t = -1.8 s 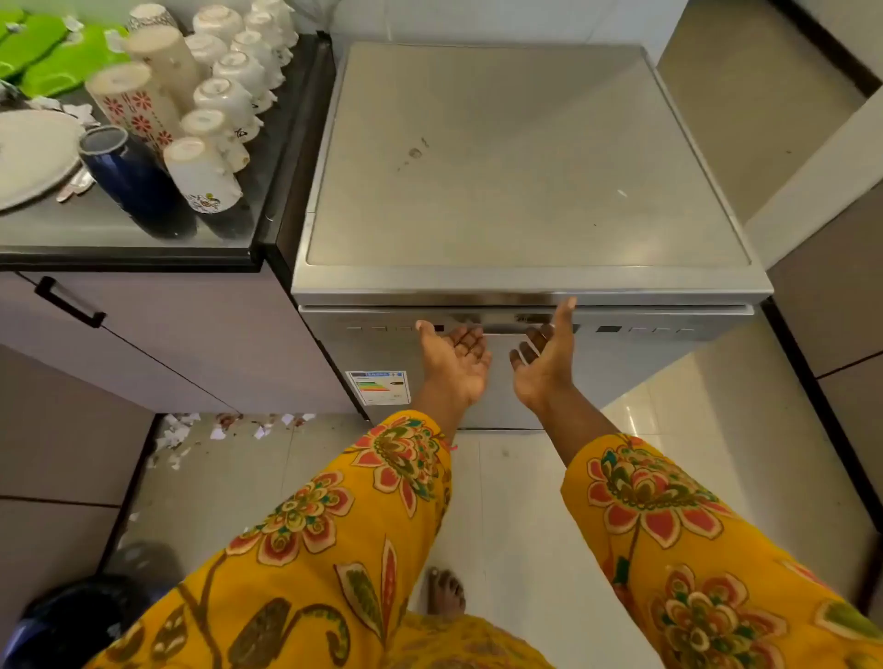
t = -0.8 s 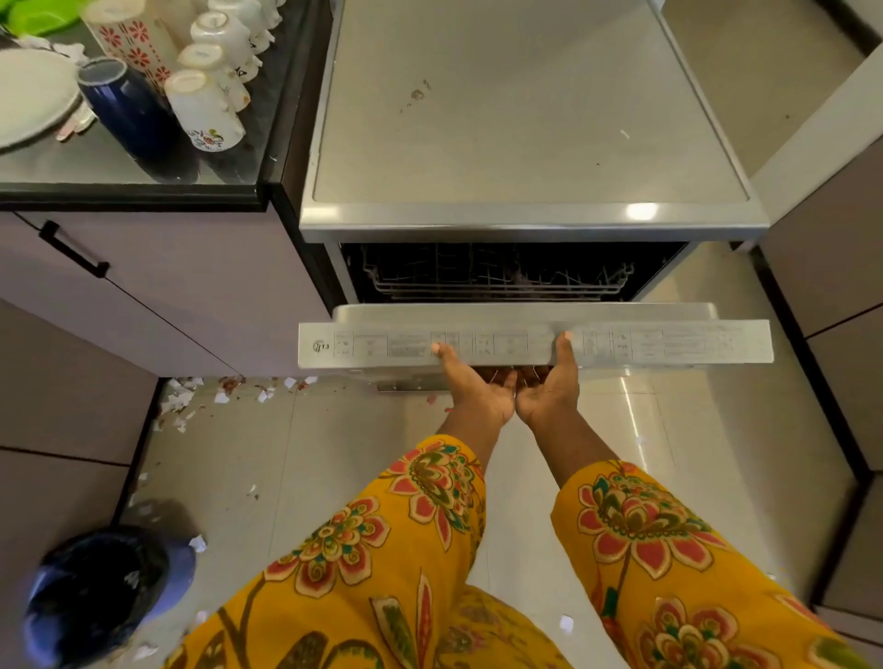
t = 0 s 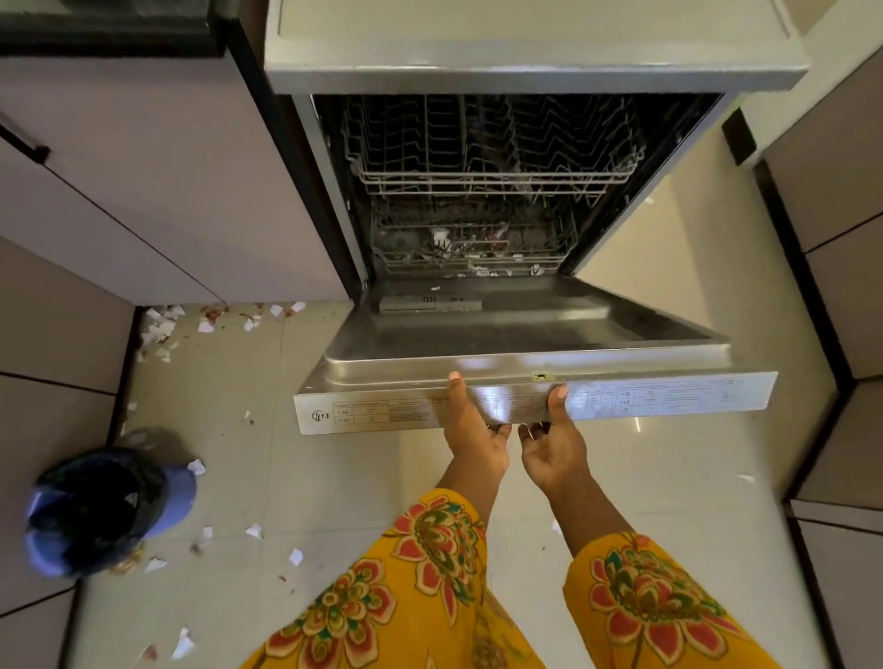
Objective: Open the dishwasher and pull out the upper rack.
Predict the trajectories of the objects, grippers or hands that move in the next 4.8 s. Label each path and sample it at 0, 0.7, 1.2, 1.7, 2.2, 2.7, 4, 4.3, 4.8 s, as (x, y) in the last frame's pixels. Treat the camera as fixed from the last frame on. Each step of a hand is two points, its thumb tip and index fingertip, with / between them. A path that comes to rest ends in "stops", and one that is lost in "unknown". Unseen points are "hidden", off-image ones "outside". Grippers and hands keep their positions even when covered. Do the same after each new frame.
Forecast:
steel dishwasher door: (517, 345) (503, 366) (505, 367) (498, 385) (490, 394) (487, 395) (487, 408) stops
left hand: (464, 373)/(470, 389) (469, 439)/(404, 440) (476, 447)/(482, 402) (489, 515)/(477, 457) (469, 543)/(467, 506) (479, 552)/(461, 524) (454, 336)/(451, 341) (438, 236)/(443, 205) (454, 209)/(438, 161)
right hand: (551, 388)/(543, 391) (546, 454)/(592, 438) (491, 458)/(499, 428) (495, 515)/(505, 475) (488, 524)/(484, 496) (473, 547)/(481, 511) (480, 335)/(482, 336) (496, 225)/(495, 193) (493, 198)/(504, 161)

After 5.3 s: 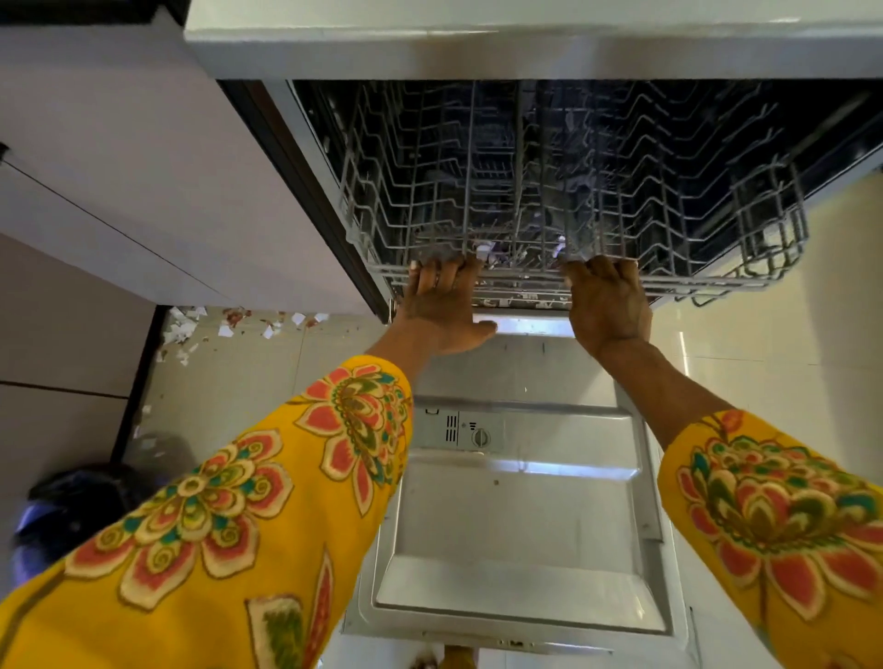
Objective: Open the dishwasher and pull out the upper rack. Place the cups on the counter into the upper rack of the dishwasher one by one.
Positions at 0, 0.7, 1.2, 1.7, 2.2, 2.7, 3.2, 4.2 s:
upper wire dishwasher rack: (559, 186) (568, 237) (571, 259) (563, 269) (550, 280) stops
left hand: (493, 323)/(475, 252) (484, 427)/(473, 353) (479, 464)/(474, 387) (464, 458)/(466, 394) (236, 302)/(257, 311) outside outside outside
right hand: (590, 287)/(567, 258) (593, 390)/(569, 371) (589, 425)/(569, 403) (538, 405)/(553, 410) (293, 300)/(322, 341) outside/(2, 92) outside outside

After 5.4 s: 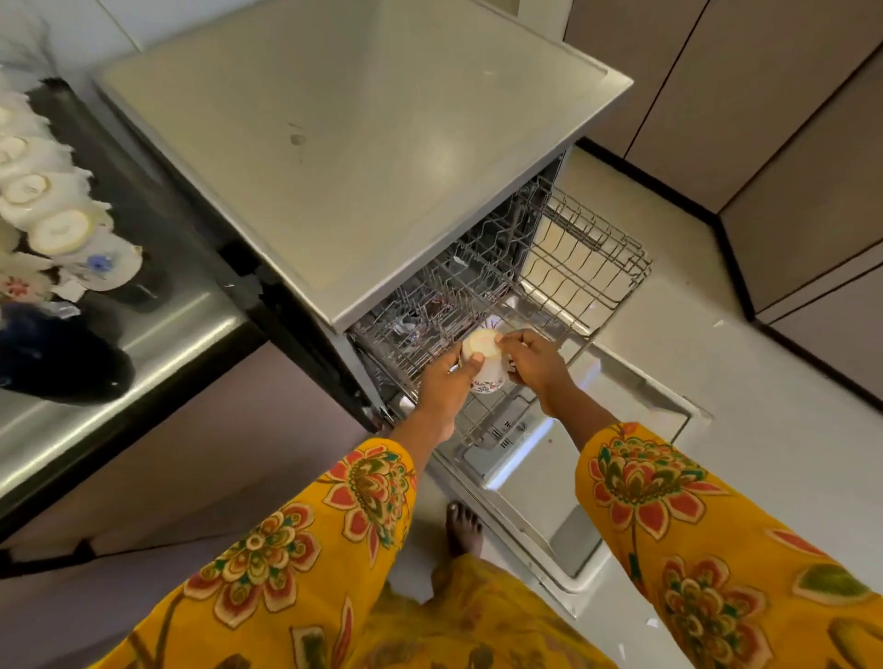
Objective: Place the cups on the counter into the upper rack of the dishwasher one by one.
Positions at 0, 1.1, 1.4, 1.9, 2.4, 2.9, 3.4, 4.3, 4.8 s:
white cup with colourful flowers: (484, 359) (493, 384) stops
white cup with blue flower: (86, 248) (86, 248) (86, 248) (86, 248) (86, 248) (86, 248) (80, 239) (350, 240) (477, 288)
left hand: (481, 359)/(474, 346) (486, 389)/(479, 377) (485, 391)/(485, 378) (457, 352)/(462, 359) (349, 360)/(365, 360) (57, 301)/(95, 289) (37, 242)/(41, 234) (336, 251)/(321, 231) (471, 294)/(460, 282)
right hand: (495, 338)/(497, 345) (496, 378)/(500, 373) (497, 377)/(499, 377) (498, 344)/(498, 355) (361, 364)/(365, 377) (129, 255)/(136, 289) (54, 199)/(60, 208) (374, 196)/(356, 219) (498, 270)/(492, 273)

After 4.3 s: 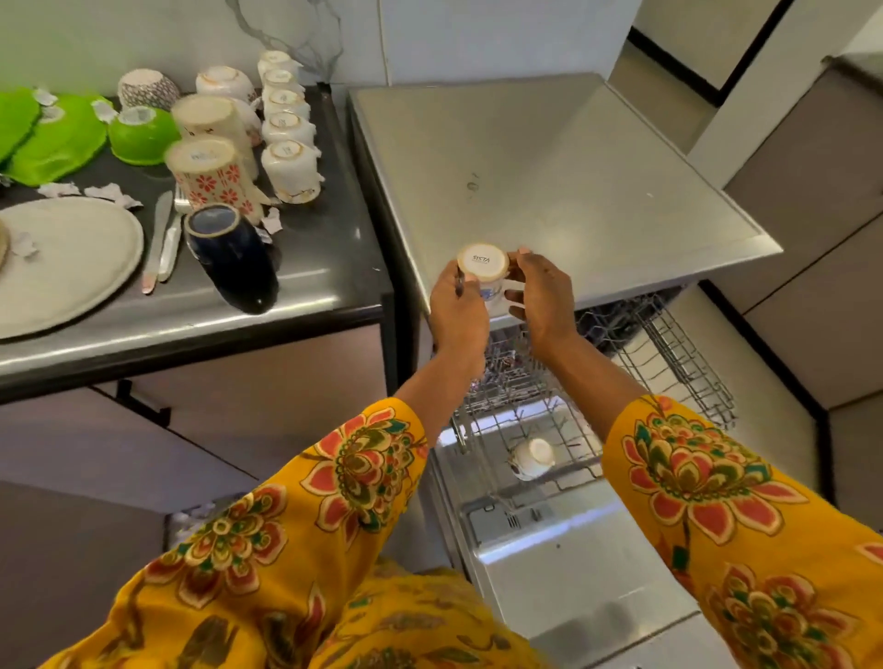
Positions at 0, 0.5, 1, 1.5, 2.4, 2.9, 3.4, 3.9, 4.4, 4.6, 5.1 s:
white cup with blue flower: (483, 274) (560, 359) (521, 403) (514, 406) stops
left hand: (473, 278)/(466, 259) (557, 360)/(550, 347) (512, 416)/(517, 390) (509, 413)/(513, 394) (515, 420)/(514, 401) (504, 426)/(504, 408) (516, 424)/(512, 410) (516, 426)/(516, 415) (511, 424)/(510, 405) (515, 424)/(513, 404) (499, 413)/(497, 399)
right hand: (521, 250)/(498, 261) (589, 351)/(583, 350) (546, 396)/(539, 392) (533, 401)/(529, 397) (527, 405)/(524, 409) (532, 397)/(526, 399) (530, 404)/(522, 401) (531, 402)/(528, 396) (530, 404)/(522, 401) (529, 406)/(522, 399) (532, 393)/(529, 391)

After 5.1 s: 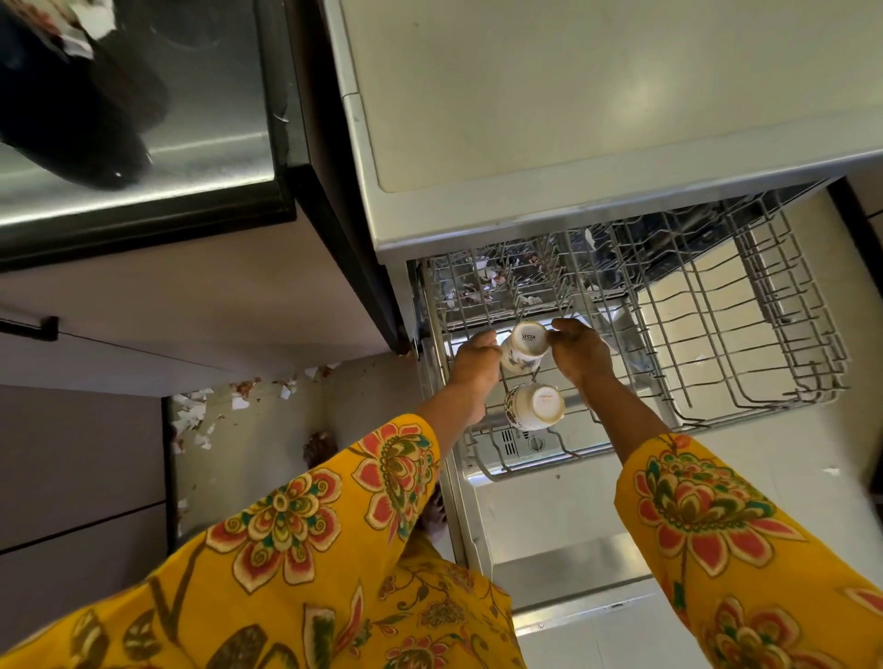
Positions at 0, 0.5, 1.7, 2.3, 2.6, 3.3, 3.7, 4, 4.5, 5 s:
white cup with dark markings: hidden outside outside outside outside (609, 298) (580, 333) (546, 288) (514, 281) (506, 288)
left hand: (498, 358)/(500, 335) (389, 320)/(401, 327) outside outside outside (520, 222)/(605, 257) (534, 290)/(586, 325) (508, 257)/(538, 271) (458, 257)/(476, 265) (468, 263)/(485, 270)
right hand: (551, 331)/(548, 325) (415, 330)/(406, 342) outside outside (213, 56)/(272, 3) (566, 299)/(619, 255) (525, 352)/(570, 299) (514, 309)/(549, 267) (496, 307)/(520, 258) (498, 316)/(513, 274)

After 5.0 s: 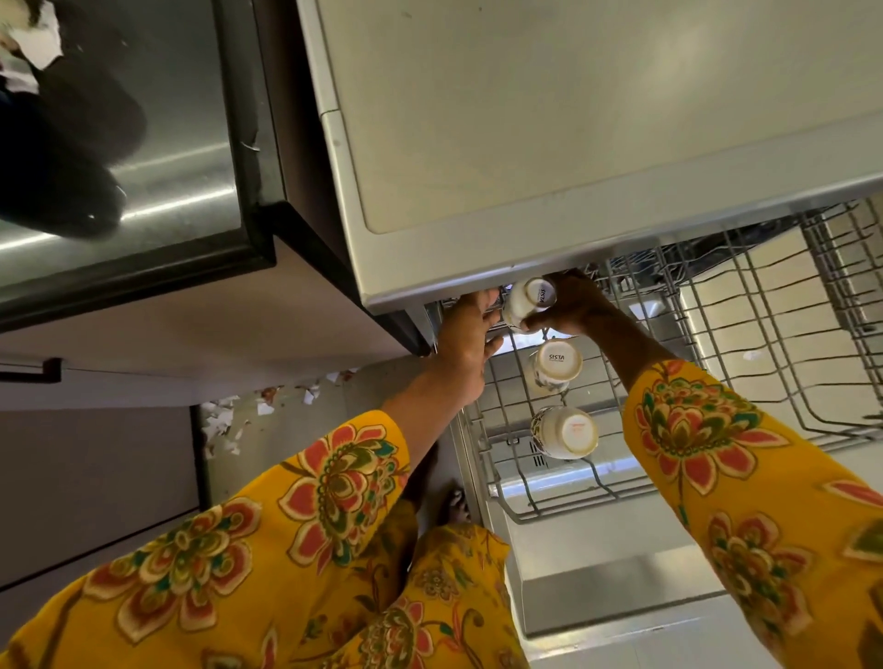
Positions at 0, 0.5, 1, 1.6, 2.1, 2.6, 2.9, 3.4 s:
left hand: (482, 284)/(504, 287) (486, 286)/(504, 294) (382, 325)/(425, 333) outside/(117, 243) outside outside outside outside
right hand: (521, 331)/(537, 281) (556, 267)/(568, 267) (459, 354)/(450, 357) (115, 241)/(140, 246) outside outside outside outside

